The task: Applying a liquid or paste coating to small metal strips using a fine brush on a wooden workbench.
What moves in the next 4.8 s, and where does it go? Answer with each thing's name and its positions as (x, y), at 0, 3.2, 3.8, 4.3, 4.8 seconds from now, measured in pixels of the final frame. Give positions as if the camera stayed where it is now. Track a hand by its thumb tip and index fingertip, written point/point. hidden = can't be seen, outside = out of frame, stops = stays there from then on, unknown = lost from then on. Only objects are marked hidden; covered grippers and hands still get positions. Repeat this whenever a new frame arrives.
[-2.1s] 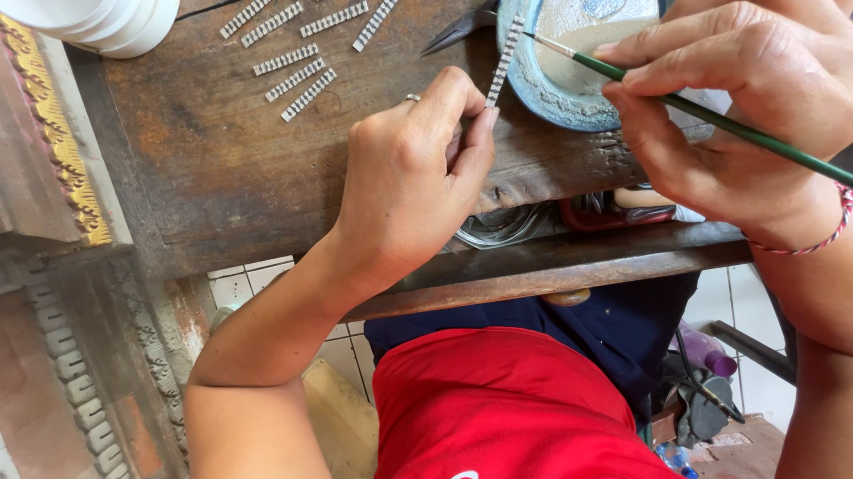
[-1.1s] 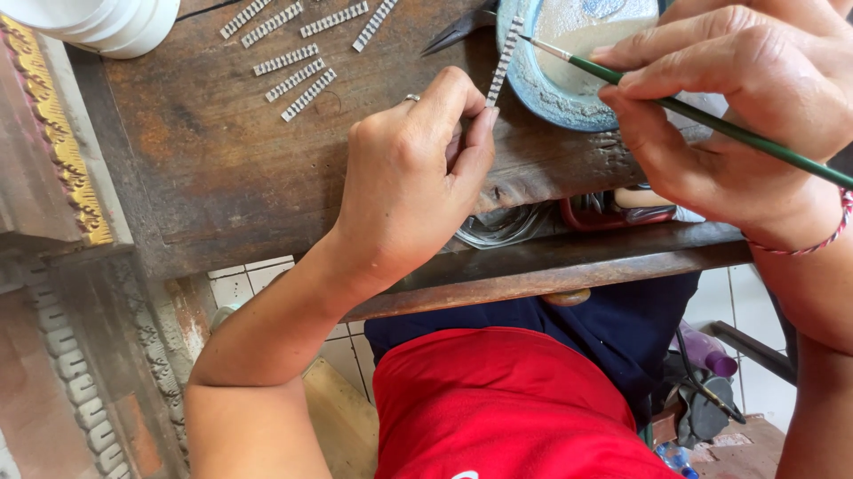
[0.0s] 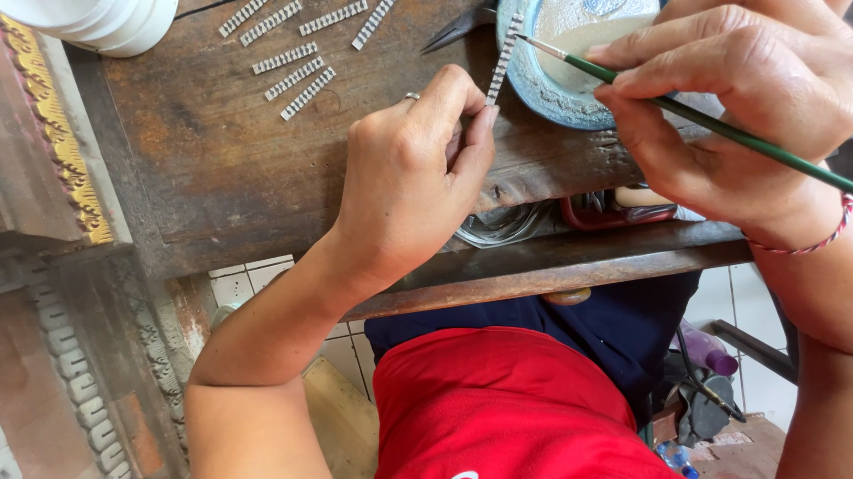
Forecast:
fine paintbrush with green handle: (686, 112) outside outside (780, 113) (783, 111)
small segmented silver metal strip: (504, 60) (490, 79) (485, 75) (547, 45) (624, 70)
left hand: (477, 110)/(471, 130) (506, 116)/(488, 31) (504, 111)/(479, 43) (516, 41)/(580, 31) (570, 67)/(630, 56)
right hand: (604, 73)/(628, 82) outside outside (643, 110)/(711, 93) (681, 65)/(722, 81)

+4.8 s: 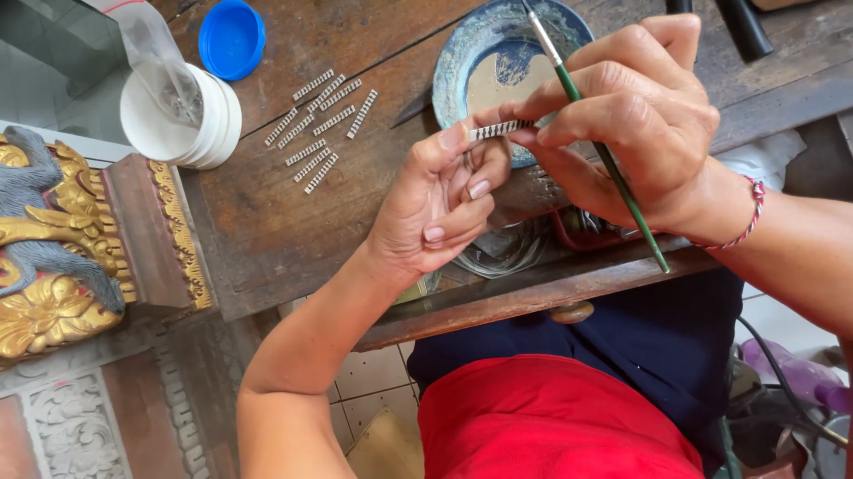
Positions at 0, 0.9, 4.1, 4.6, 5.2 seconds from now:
fine paintbrush with green handle: (596, 140) (539, 143) (566, 49) (591, 40) (623, 28)
small segmented silver metal strip: (498, 129) (479, 145) (447, 139) stops
left hand: (468, 132)/(521, 115) (452, 156)/(450, 149) (419, 159)/(418, 165) stops
right hand: (519, 123)/(548, 128) (508, 123)/(513, 142) (596, 39)/(617, 22) unknown

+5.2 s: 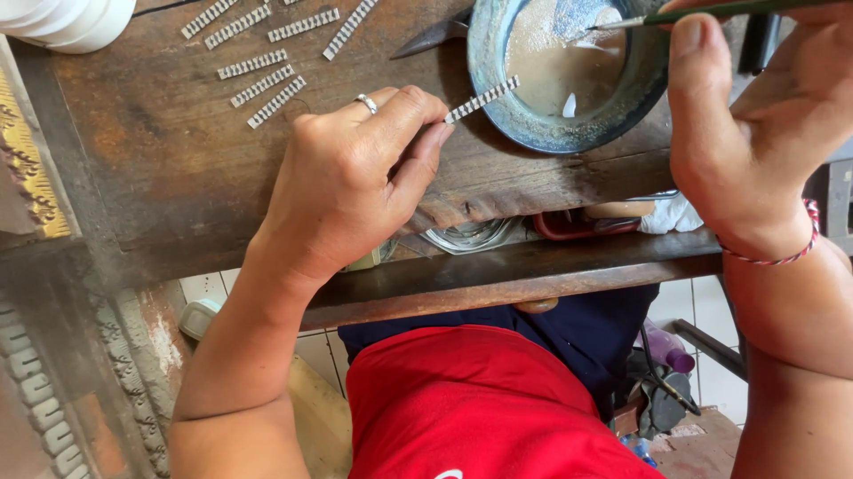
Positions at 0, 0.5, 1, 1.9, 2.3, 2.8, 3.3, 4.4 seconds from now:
fine paintbrush with green handle: (746, 7) (650, 2) (794, 6) (773, 11) (708, 114) (777, 1) (711, 100) (701, 104)
right hand: (701, 10)/(720, 4) outside/(696, 13) outside/(724, 12) (719, 13)/(743, 25) (623, 88)/(647, 103) outside (617, 82)/(646, 100) (604, 86)/(629, 100)

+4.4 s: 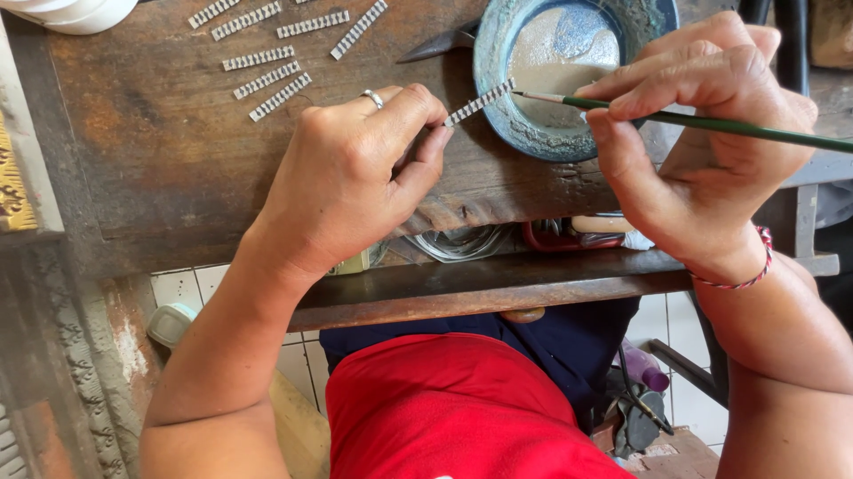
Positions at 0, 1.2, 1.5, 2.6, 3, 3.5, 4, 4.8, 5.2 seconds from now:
fine paintbrush with green handle: (690, 121) (685, 122) (685, 122) (674, 133) (675, 128) (676, 129) (679, 126) (680, 127) (686, 141)
right hand: (602, 100)/(624, 115) (597, 98)/(617, 118) (593, 99)/(614, 117) (580, 103)/(599, 125) (585, 98)/(604, 120) (582, 99)/(602, 120) (591, 93)/(614, 116) (595, 95)/(615, 119) (605, 115)/(646, 117)

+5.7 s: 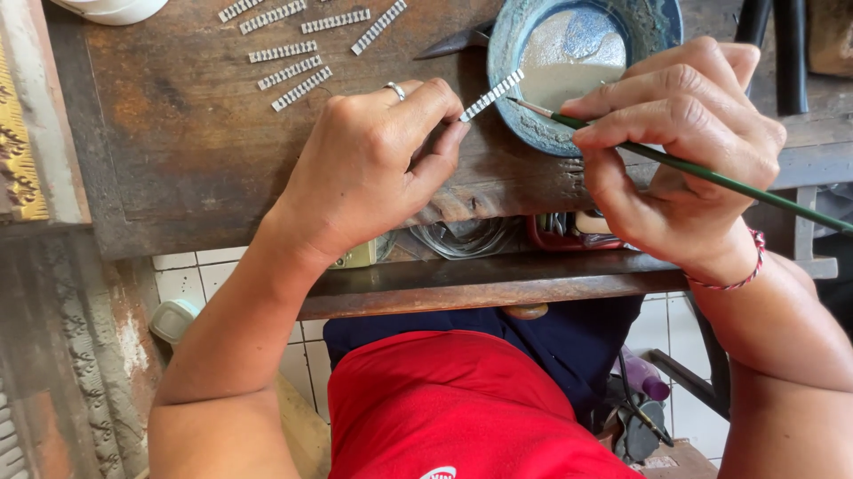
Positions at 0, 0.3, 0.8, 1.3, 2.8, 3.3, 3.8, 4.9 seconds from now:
fine paintbrush with green handle: (680, 164) (676, 168) (670, 173) (670, 166) (767, 33) (692, 38) (700, 66) (154, 434)
small segmented silver metal strip: (492, 96) (492, 94) (495, 95) (495, 97) (492, 81) (502, 112) (493, 112) hidden
left hand: (450, 121)/(446, 125) (453, 118)/(448, 125) (455, 120)/(450, 127) (456, 120)/(451, 130) (451, 105)/(446, 111) (465, 105)/(465, 115) (453, 102)/(454, 110) (140, 315)/(143, 330)
right hand: (594, 114)/(586, 142) (591, 118)/(575, 145) (582, 120)/(565, 144) (590, 114)/(584, 137) (734, 40)/(780, 24) (682, 31)/(704, 27) (658, 83)/(705, 75) (199, 408)/(83, 410)

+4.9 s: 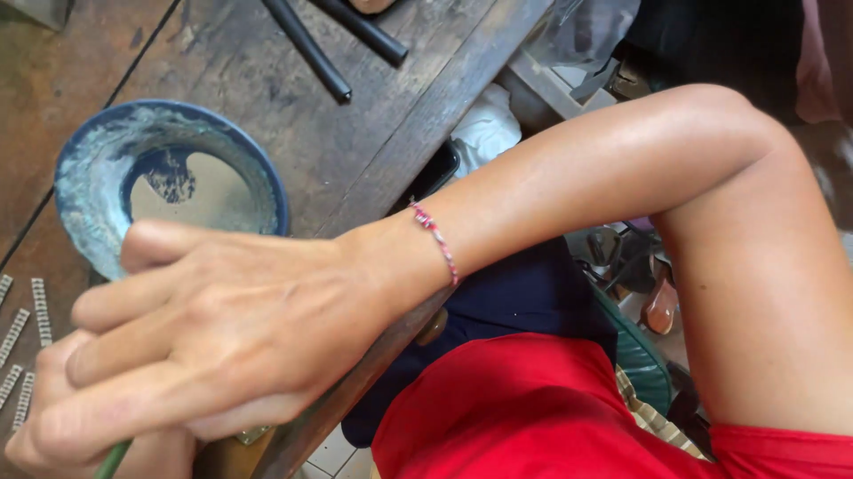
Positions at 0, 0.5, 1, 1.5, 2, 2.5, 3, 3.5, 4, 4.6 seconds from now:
fine paintbrush with green handle: (113, 456) (551, 59) (609, 62) (610, 68) (612, 68) (612, 68) (610, 66) (609, 67) (614, 64) (606, 86)
small segmented silver metal strip: hidden (376, 146) (445, 112) stops
left hand: (154, 334)/(158, 348) (325, 155)/(339, 152) (403, 108)/(412, 112) (400, 111)/(410, 117) stops
right hand: (146, 432)/(54, 437) (494, 100)/(537, 21) (554, 88)/(603, 58) (537, 88)/(576, 72) (533, 86)/(567, 76) (529, 88)/(560, 80) (536, 83)/(566, 74) (536, 83)/(568, 73) (540, 80)/(581, 68) (535, 92)/(570, 82)

